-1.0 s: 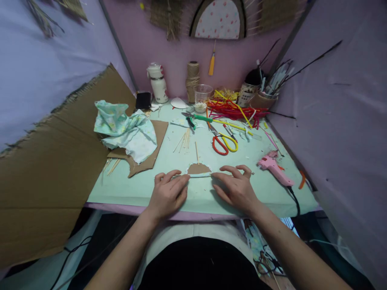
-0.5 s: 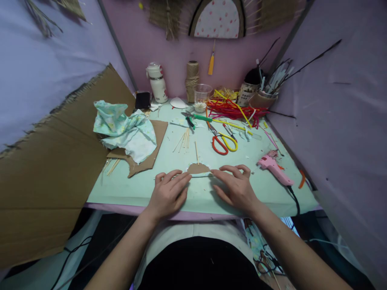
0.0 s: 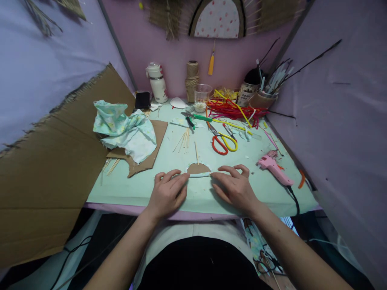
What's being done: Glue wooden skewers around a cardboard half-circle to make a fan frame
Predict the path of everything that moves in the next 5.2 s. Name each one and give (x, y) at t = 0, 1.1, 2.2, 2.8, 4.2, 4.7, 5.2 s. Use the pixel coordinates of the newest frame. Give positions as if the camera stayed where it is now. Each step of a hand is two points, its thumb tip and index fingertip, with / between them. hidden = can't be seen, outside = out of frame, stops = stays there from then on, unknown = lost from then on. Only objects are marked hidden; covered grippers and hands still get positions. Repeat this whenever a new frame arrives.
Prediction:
left hand: (185, 185)/(190, 176) (188, 175)/(189, 162) (183, 175)/(188, 170) (184, 176)/(189, 169) stops
right hand: (215, 182)/(212, 177) (210, 173)/(208, 162) (215, 175)/(211, 171) (213, 175)/(211, 172) (212, 174)/(211, 172) (213, 174)/(211, 172) (213, 176)/(211, 167)

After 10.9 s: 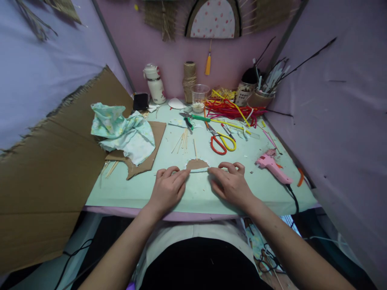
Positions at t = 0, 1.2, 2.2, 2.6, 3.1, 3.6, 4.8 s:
right hand: (214, 178)/(209, 172) (224, 170)/(221, 168) (211, 177)/(209, 170) stops

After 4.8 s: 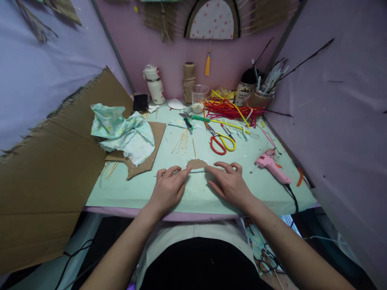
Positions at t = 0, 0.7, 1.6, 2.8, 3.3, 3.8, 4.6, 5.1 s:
bunch of wooden skewers: (181, 142) (181, 142) (181, 142) hidden (165, 129) (171, 137) (183, 132) (182, 140)
left hand: (182, 179)/(191, 167) (167, 160)/(170, 153) (166, 146)/(167, 144) unknown
right hand: (210, 179)/(207, 169) (246, 165)/(245, 164) (263, 170)/(268, 162) (220, 176)/(220, 164) (185, 144)/(184, 131) (166, 144)/(174, 114) (179, 134)/(177, 132) (186, 132)/(180, 140)

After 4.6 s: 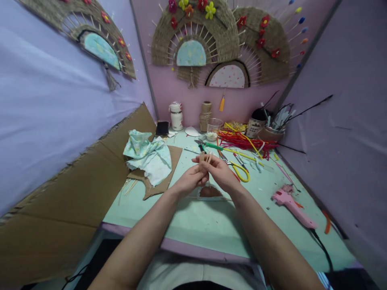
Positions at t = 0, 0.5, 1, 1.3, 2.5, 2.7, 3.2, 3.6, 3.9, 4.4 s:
bunch of wooden skewers: (204, 161) (201, 167) (202, 165) (203, 166) (184, 158) (183, 157) (182, 158) (185, 157) stops
left hand: (208, 167)/(204, 177) (208, 167)/(206, 170) (209, 167)/(208, 172) (210, 168)/(208, 176) (192, 156)/(191, 164) (190, 155)/(190, 162) (188, 155)/(189, 164) (192, 155)/(192, 164) stops
right hand: (199, 162)/(196, 158) (205, 160)/(197, 166) (205, 161)/(203, 166) (203, 162)/(202, 165) (216, 154)/(216, 158) (216, 155)/(216, 159) (214, 156)/(214, 161) (212, 158)/(210, 162) stops

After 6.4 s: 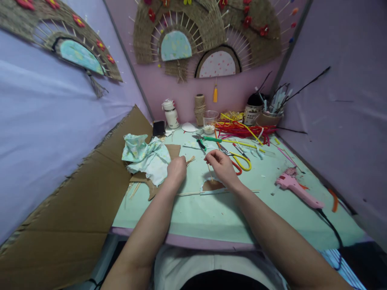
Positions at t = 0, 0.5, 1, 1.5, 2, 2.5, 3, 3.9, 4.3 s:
bunch of wooden skewers: (189, 161) (189, 162) (189, 162) (189, 162) (190, 160) (197, 157) (198, 162) stops
left hand: (184, 161)/(185, 164) (189, 157)/(189, 161) (200, 171)/(200, 172) (178, 160)/(181, 162) (187, 166)/(188, 164) (204, 159)/(203, 162) (206, 163)/(204, 170) stops
right hand: (207, 154)/(207, 159) (204, 156)/(204, 158) (199, 163)/(199, 166) (210, 152)/(208, 153) (218, 147)/(217, 148) (205, 156)/(203, 156) (204, 161)/(205, 163) (202, 160)/(204, 163) (200, 160)/(201, 163)

